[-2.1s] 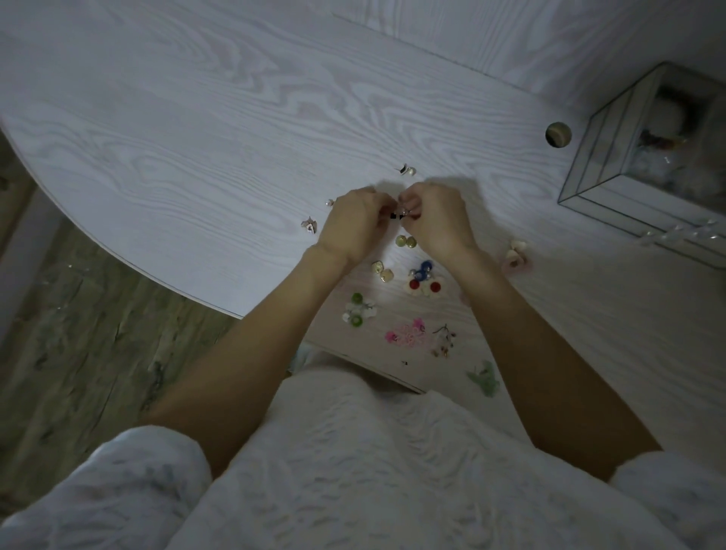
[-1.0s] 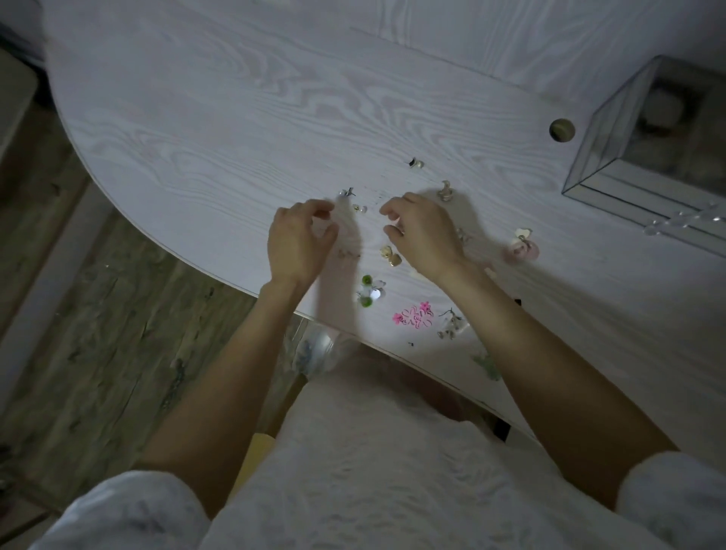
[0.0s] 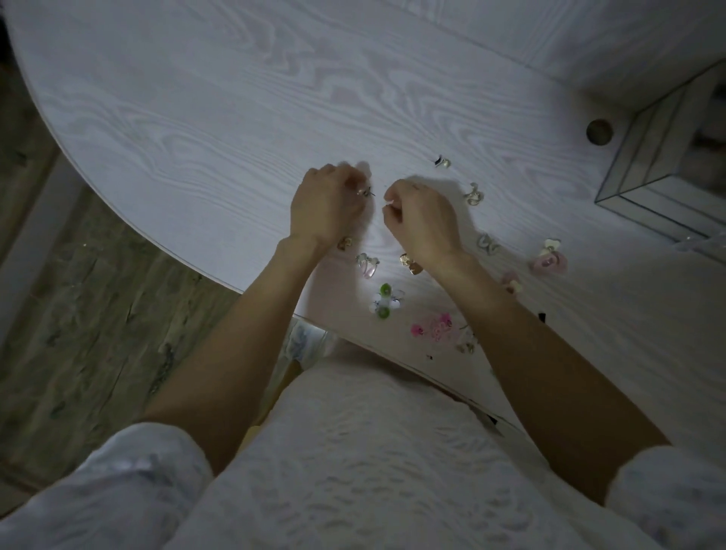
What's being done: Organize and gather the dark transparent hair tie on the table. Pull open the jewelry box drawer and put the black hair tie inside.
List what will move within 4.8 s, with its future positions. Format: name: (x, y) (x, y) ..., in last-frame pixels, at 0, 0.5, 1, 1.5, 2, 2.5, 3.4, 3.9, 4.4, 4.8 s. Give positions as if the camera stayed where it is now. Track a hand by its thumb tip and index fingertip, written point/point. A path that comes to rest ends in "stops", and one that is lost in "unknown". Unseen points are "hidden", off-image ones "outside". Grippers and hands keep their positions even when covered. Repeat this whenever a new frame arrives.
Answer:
dark clear beaded hair tie: (387, 202) (382, 193) stops
jewelry box drawer with compartments: (666, 231) (666, 231) (666, 231) (666, 231) (666, 231) (666, 231) (674, 235) (673, 236) (673, 266) (674, 275)
left hand: (360, 195)/(359, 185) (372, 197)/(371, 188) (370, 188)/(374, 182) (365, 182)/(366, 175) (325, 228)/(341, 201) (339, 219)/(343, 199) (678, 191)/(646, 170) (701, 168)/(670, 171) (636, 207)/(637, 187) (587, 267)/(588, 251)
right hand: (391, 201)/(388, 194) (406, 190)/(396, 183) (399, 191)/(391, 177) (403, 195)/(390, 173) (389, 208)/(382, 172) (383, 197)/(377, 172) (705, 265)/(710, 263) (682, 255)/(689, 261) (653, 309)/(685, 317) (649, 321)/(681, 325)

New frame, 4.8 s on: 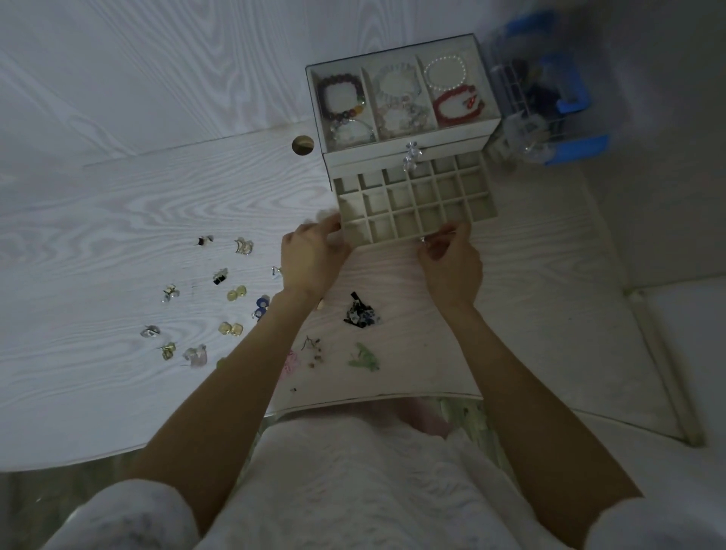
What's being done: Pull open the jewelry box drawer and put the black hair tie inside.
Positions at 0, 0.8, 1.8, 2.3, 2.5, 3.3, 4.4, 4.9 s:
black hair tie: (361, 313) (361, 313) (362, 305) (361, 253) (354, 235) (373, 213) (358, 240) (357, 239)
left hand: (343, 242)/(342, 229) (333, 292)/(333, 273) (356, 310)/(351, 299) (355, 263)/(356, 242) (347, 242)/(342, 223) (349, 241)/(358, 238) (349, 248)/(340, 225) (328, 248)/(327, 228)
right hand: (421, 245)/(441, 232) (390, 308)/(392, 284) (365, 312)/(366, 300) (360, 264)/(365, 249) (359, 242)/(362, 228) (365, 218)/(369, 207) (366, 234)/(355, 229) (372, 237)/(359, 229)

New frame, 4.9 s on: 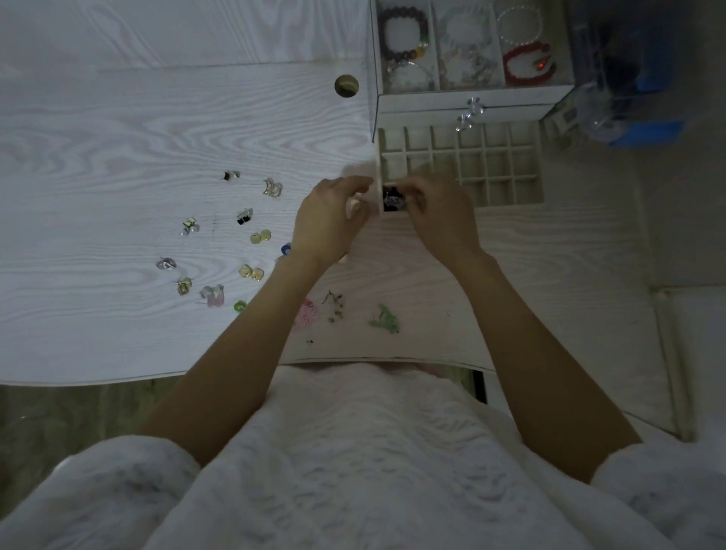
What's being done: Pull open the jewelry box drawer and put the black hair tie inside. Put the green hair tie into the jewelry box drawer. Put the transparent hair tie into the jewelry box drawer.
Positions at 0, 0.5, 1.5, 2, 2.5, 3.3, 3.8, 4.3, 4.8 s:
green hair tie: (385, 319) (385, 319) (406, 275) (429, 190) (426, 193) (421, 202) stops
transparent hair tie: (334, 306) (334, 306) (334, 306) (334, 306) (334, 306) (334, 306) (352, 297) (378, 293) (443, 206)
left hand: (365, 203)/(366, 181) (374, 331)/(375, 291) (380, 283)/(373, 280) (418, 205)/(411, 198) (406, 232)/(421, 209) (330, 333)/(315, 311) (335, 313)/(332, 307) (353, 306)/(354, 303) (427, 211)/(424, 208)
right hand: (413, 197)/(399, 187) (377, 322)/(386, 291) (419, 271)/(422, 270) (435, 191)/(436, 181) (432, 182)/(427, 178) (349, 318)/(330, 290) (359, 296)/(346, 278) (385, 284)/(383, 278) (452, 206)/(451, 198)

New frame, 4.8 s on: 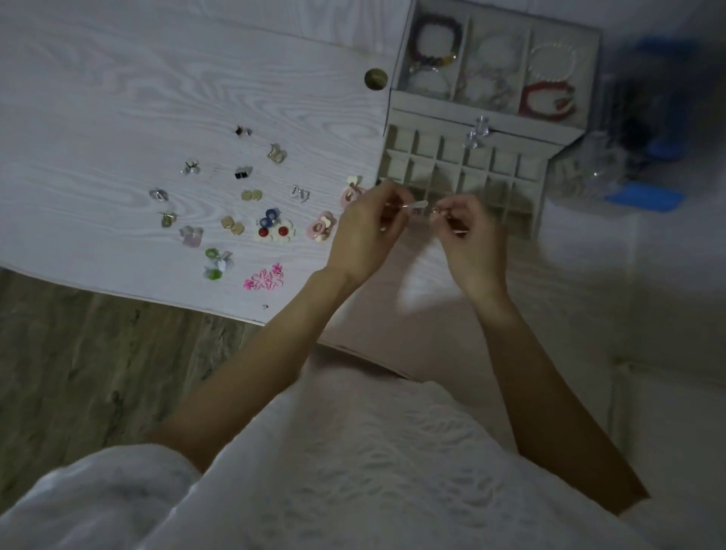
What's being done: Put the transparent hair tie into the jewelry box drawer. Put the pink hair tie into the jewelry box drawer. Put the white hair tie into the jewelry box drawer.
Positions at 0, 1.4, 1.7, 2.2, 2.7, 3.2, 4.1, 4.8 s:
transparent hair tie: (424, 209) (439, 204) stops
bright pink hair tie: (264, 278) (264, 278) (264, 276) (317, 276) (450, 217) (485, 205) (462, 211) (462, 211)
left hand: (407, 208)/(405, 205) (256, 284)/(255, 265) (267, 276)/(260, 265) (293, 278)/(296, 275) (436, 216)/(440, 216) (462, 213)/(464, 207) (324, 227)/(311, 210) (331, 250)/(330, 233)
right hand: (435, 212)/(436, 205) (276, 277)/(270, 251) (277, 274)/(278, 262) (332, 276)/(332, 270) (451, 218)/(454, 206) (479, 206)/(480, 191) (358, 195)/(348, 190) (338, 236)/(332, 224)

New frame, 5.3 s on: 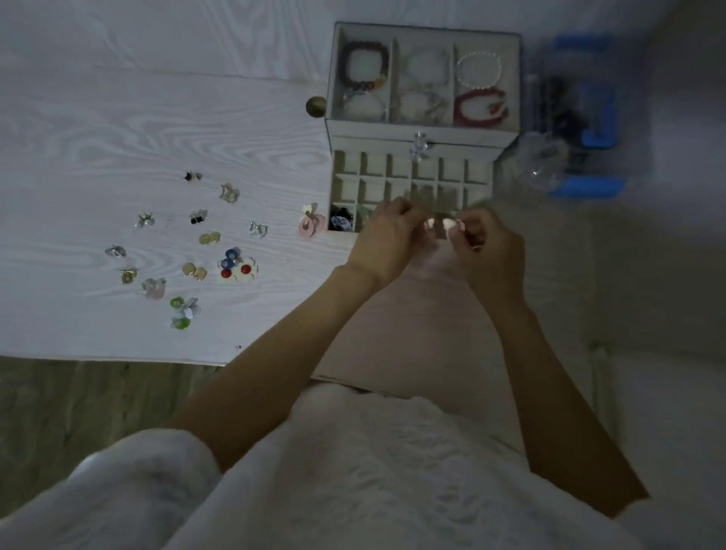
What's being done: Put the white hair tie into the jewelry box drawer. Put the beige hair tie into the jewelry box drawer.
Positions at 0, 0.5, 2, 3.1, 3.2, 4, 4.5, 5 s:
beige and pale pink hair tie: (311, 221) (311, 221) (296, 239) (487, 228) (486, 227) (478, 228) stops
left hand: (422, 232)/(424, 218) (437, 242)/(429, 224) (296, 243)/(295, 236) (477, 228)/(476, 211) (472, 231)/(473, 215) (393, 232)/(401, 223) (238, 282)/(218, 257) (241, 273)/(233, 264)
right hand: (454, 226)/(457, 222) (463, 227)/(464, 214) (324, 235)/(319, 238) (486, 227)/(493, 222) (487, 226)/(494, 222) (444, 225)/(436, 217) (257, 246)/(252, 235) (249, 271)/(246, 256)

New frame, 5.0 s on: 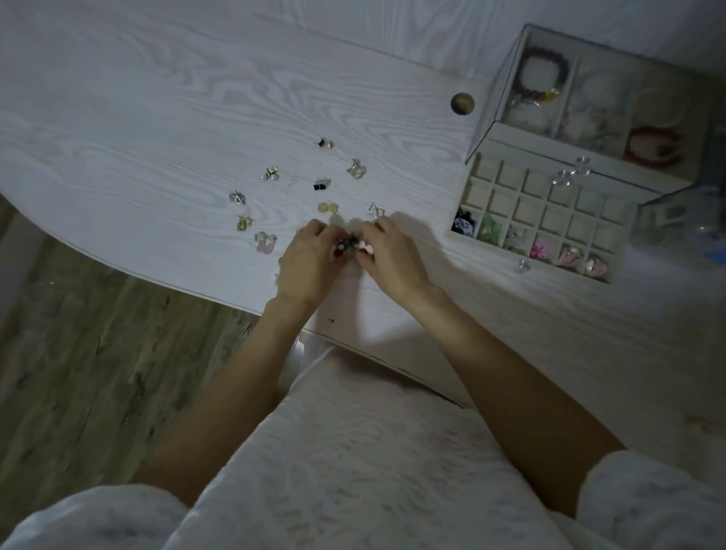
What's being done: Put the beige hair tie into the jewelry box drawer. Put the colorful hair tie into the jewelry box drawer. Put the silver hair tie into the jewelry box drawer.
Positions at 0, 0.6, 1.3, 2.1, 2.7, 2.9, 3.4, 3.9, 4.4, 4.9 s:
blue, red and white hair tie: (353, 245) (477, 201) (477, 186) (475, 193) (474, 197) (474, 196) (476, 197) (476, 197) (476, 197) hidden
silver hair tie: (375, 210) (375, 210) (375, 210) (375, 210) (375, 210) (375, 210) (375, 210) (387, 224) (494, 198) (503, 196)
left hand: (349, 250)/(342, 239) (461, 204)/(461, 190) (470, 201)/(468, 178) (460, 201)/(466, 186) (464, 196)/(471, 186) (459, 200)/(471, 179) (322, 228)/(322, 208) (374, 211)/(376, 209) (473, 201)/(479, 187) (489, 197)/(502, 191)
right hand: (358, 250)/(357, 235) (491, 211)/(489, 202) (469, 190)/(476, 177) (476, 193)/(481, 182) (486, 187)/(488, 184) (487, 190)/(482, 181) (376, 217)/(377, 191) (397, 230)/(393, 228) (503, 207)/(497, 201) (515, 196)/(511, 186)

